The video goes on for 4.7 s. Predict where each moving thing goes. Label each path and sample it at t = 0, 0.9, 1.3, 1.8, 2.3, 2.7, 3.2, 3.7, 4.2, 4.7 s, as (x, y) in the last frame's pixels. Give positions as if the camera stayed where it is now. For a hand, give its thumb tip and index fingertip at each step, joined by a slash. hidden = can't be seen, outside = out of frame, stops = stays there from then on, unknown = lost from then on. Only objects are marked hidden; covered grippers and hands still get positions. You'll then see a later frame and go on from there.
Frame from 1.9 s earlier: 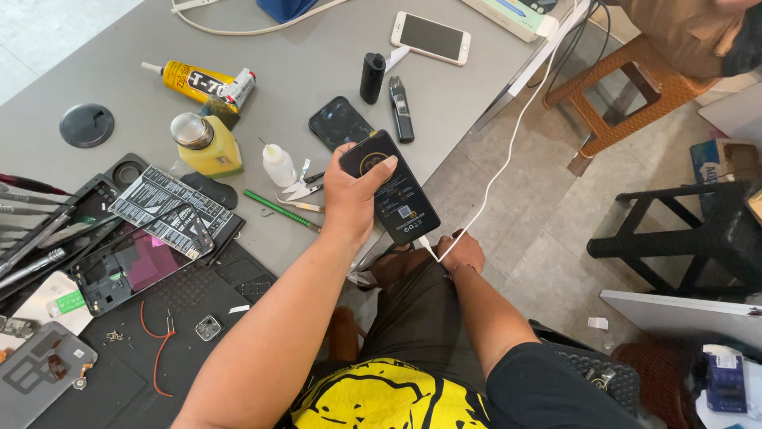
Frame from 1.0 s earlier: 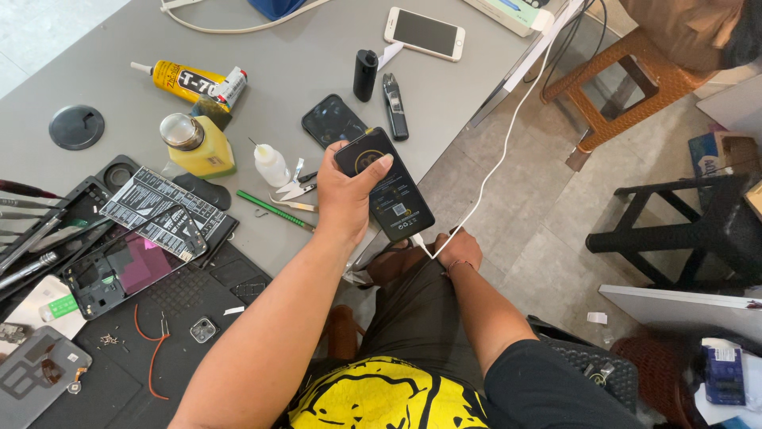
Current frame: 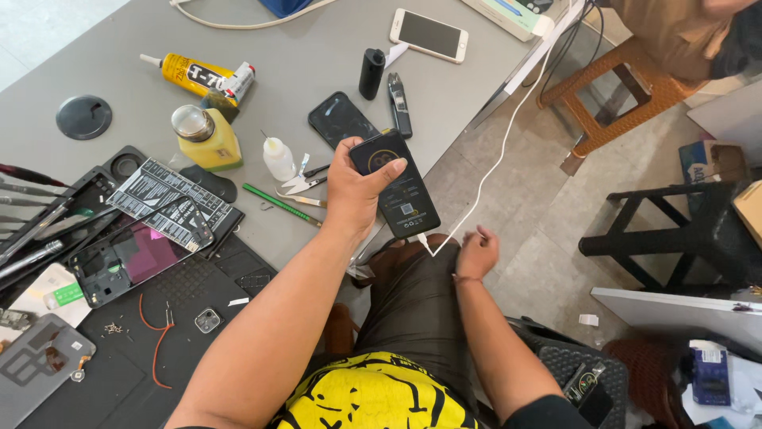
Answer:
black smartphone with exposed back: (395, 185) (425, 205) (448, 204) (451, 187) (437, 199) (450, 244) (451, 243) (455, 250) (466, 232) (468, 227)
left hand: (408, 164)/(370, 150) (432, 231)/(416, 179) (448, 226)/(445, 179) (440, 204)/(442, 185) (439, 207)/(436, 198) (452, 230)/(449, 236) (455, 228)/(453, 236) (453, 229)/(454, 242) (454, 237)/(449, 233) (453, 235)/(450, 228)
right hand: (477, 237)/(476, 229) (457, 217)/(459, 219) (460, 220)/(472, 219) (451, 214)/(459, 213) (443, 223)/(461, 214) (478, 239)/(470, 251) (460, 274)/(476, 290) (462, 274)/(492, 286) (470, 238)/(511, 230) (477, 224)/(519, 217)

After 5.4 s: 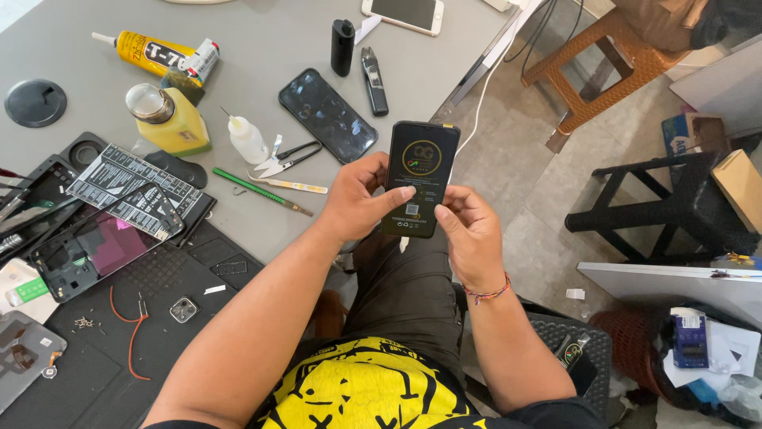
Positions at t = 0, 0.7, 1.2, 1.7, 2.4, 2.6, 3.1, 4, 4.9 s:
left hand: (413, 190)/(404, 183) (405, 178)/(413, 178) (397, 177)/(407, 180) (395, 168)/(410, 173) stops

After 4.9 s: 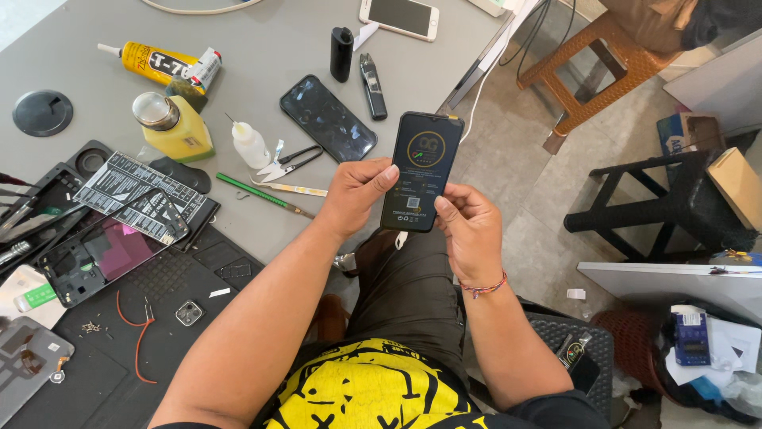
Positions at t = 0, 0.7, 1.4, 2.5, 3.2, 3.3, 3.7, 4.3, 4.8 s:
black smartphone with exposed back: (421, 172) (421, 172) (421, 171) (420, 168) (421, 167) (419, 167) (386, 141) stops
white charging cable: (473, 114) (473, 114) (473, 114) (473, 114) (473, 114) (473, 114) (477, 131) (483, 132) (475, 134)
left hand: (394, 172)/(406, 173) (395, 170)/(407, 167) (397, 166)/(410, 164) (404, 175)/(413, 162) (411, 182)/(415, 162) (411, 180)/(413, 160) (390, 157)/(383, 148) (388, 158)/(373, 146) (383, 161)/(376, 151)
right hand: (438, 197)/(439, 187) (437, 197)/(438, 187) (437, 196)/(438, 186) (439, 193)/(439, 180) (439, 193)/(439, 181) (440, 193)/(440, 180) (405, 210)/(416, 199) (412, 201)/(415, 195) (372, 263)/(370, 252)

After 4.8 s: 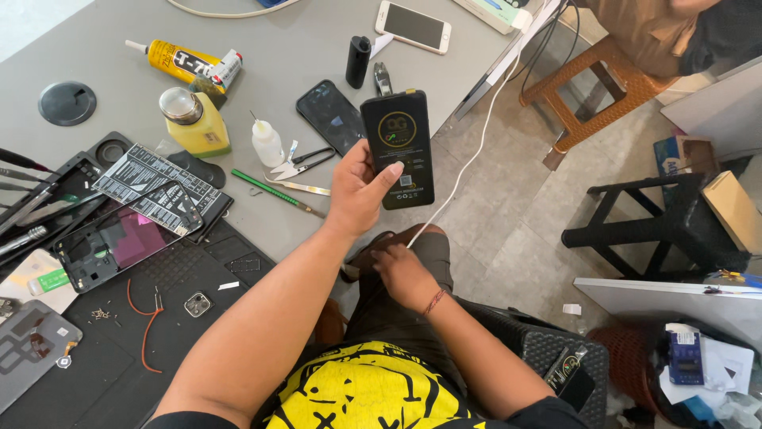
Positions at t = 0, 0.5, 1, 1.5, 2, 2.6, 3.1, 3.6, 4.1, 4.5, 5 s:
black smartphone with exposed back: (399, 150) (378, 177) (385, 189) (392, 197) (398, 199) (473, 254) (409, 349) (383, 388) (392, 400) (394, 393) (390, 428)
white charging cable: (481, 145) (513, 81) stops
left hand: (397, 164)/(390, 155) (365, 158)/(407, 180) (375, 165)/(403, 198) (382, 176)/(408, 209) (379, 162)/(421, 215) (443, 217)/(505, 259) (412, 384)/(418, 360) (385, 424)/(390, 376) outside/(396, 374) (388, 428)/(398, 374) outside
right hand: (376, 266)/(375, 255) (440, 197)/(441, 194) (417, 181)/(417, 175) (417, 183)/(426, 182) (462, 189)/(459, 190) (506, 230)/(517, 196) (449, 373)/(459, 361) (391, 422)/(393, 418) outside/(404, 417) (393, 426)/(404, 418) (477, 420)/(504, 381)

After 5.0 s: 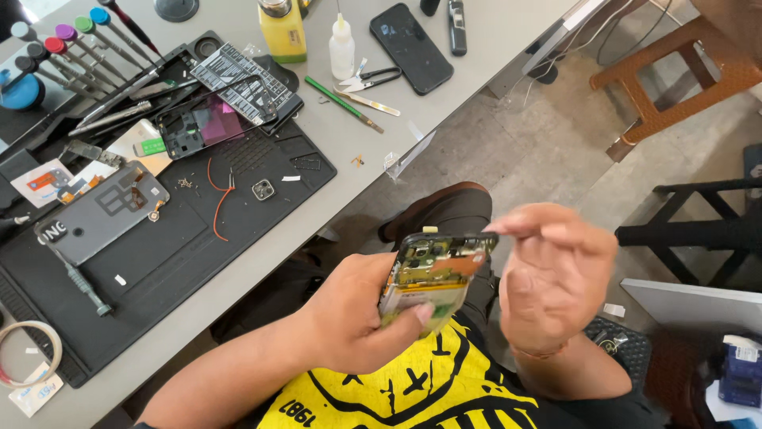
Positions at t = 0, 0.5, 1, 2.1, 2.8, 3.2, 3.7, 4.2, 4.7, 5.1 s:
black smartphone with exposed back: (431, 280) (393, 330) (402, 348) (399, 340) (393, 330) (390, 328) (389, 326) (390, 324) (381, 310) (381, 311)
left hand: (424, 307)/(420, 297) (371, 343)/(378, 326) (374, 363)/(387, 335) (373, 357)/(383, 329) (366, 348)/(376, 324) (363, 347)/(376, 324) (366, 345)/(376, 326) (365, 344)/(373, 323) (357, 328)/(353, 331) (359, 329)/(351, 336)
right hand: (519, 269)/(553, 231) (400, 339)/(399, 316) (399, 359)/(396, 336) (392, 354)/(393, 329) (387, 345)/(390, 318) (385, 343)/(388, 317) (383, 342)/(387, 315) (383, 336)/(390, 315) (380, 324)/(382, 310) (377, 322)/(381, 311)

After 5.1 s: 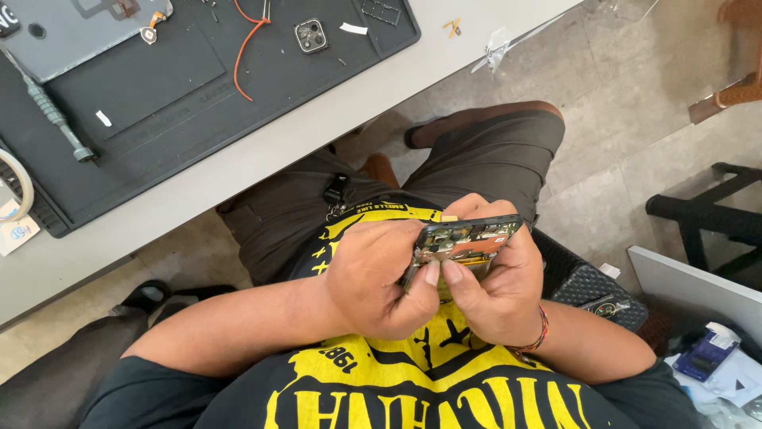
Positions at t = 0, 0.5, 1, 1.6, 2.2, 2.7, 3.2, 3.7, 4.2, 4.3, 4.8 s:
black smartphone with exposed back: (461, 249) (456, 238) (457, 232) (450, 258) (452, 254) (460, 258) (464, 257) (461, 269) (464, 277) (462, 277) (460, 271)
left hand: (429, 267)/(412, 270) (431, 257)/(419, 253) (435, 257)/(423, 251) (438, 275)/(432, 267) (446, 280)/(438, 267) (442, 284)/(412, 278) (446, 280)/(420, 275) (436, 268)/(415, 271) (437, 286)/(415, 288) (436, 284)/(414, 286) (430, 280)/(415, 282)
right hand: (451, 262)/(455, 247) (454, 242)/(467, 228) (456, 241)/(462, 215) (490, 288)/(477, 291) (485, 295)/(481, 292) (495, 311)/(485, 303) (485, 307)/(488, 296) (531, 254)/(584, 215) (457, 286)/(459, 269) (456, 286)/(461, 265) (452, 278)/(450, 260)

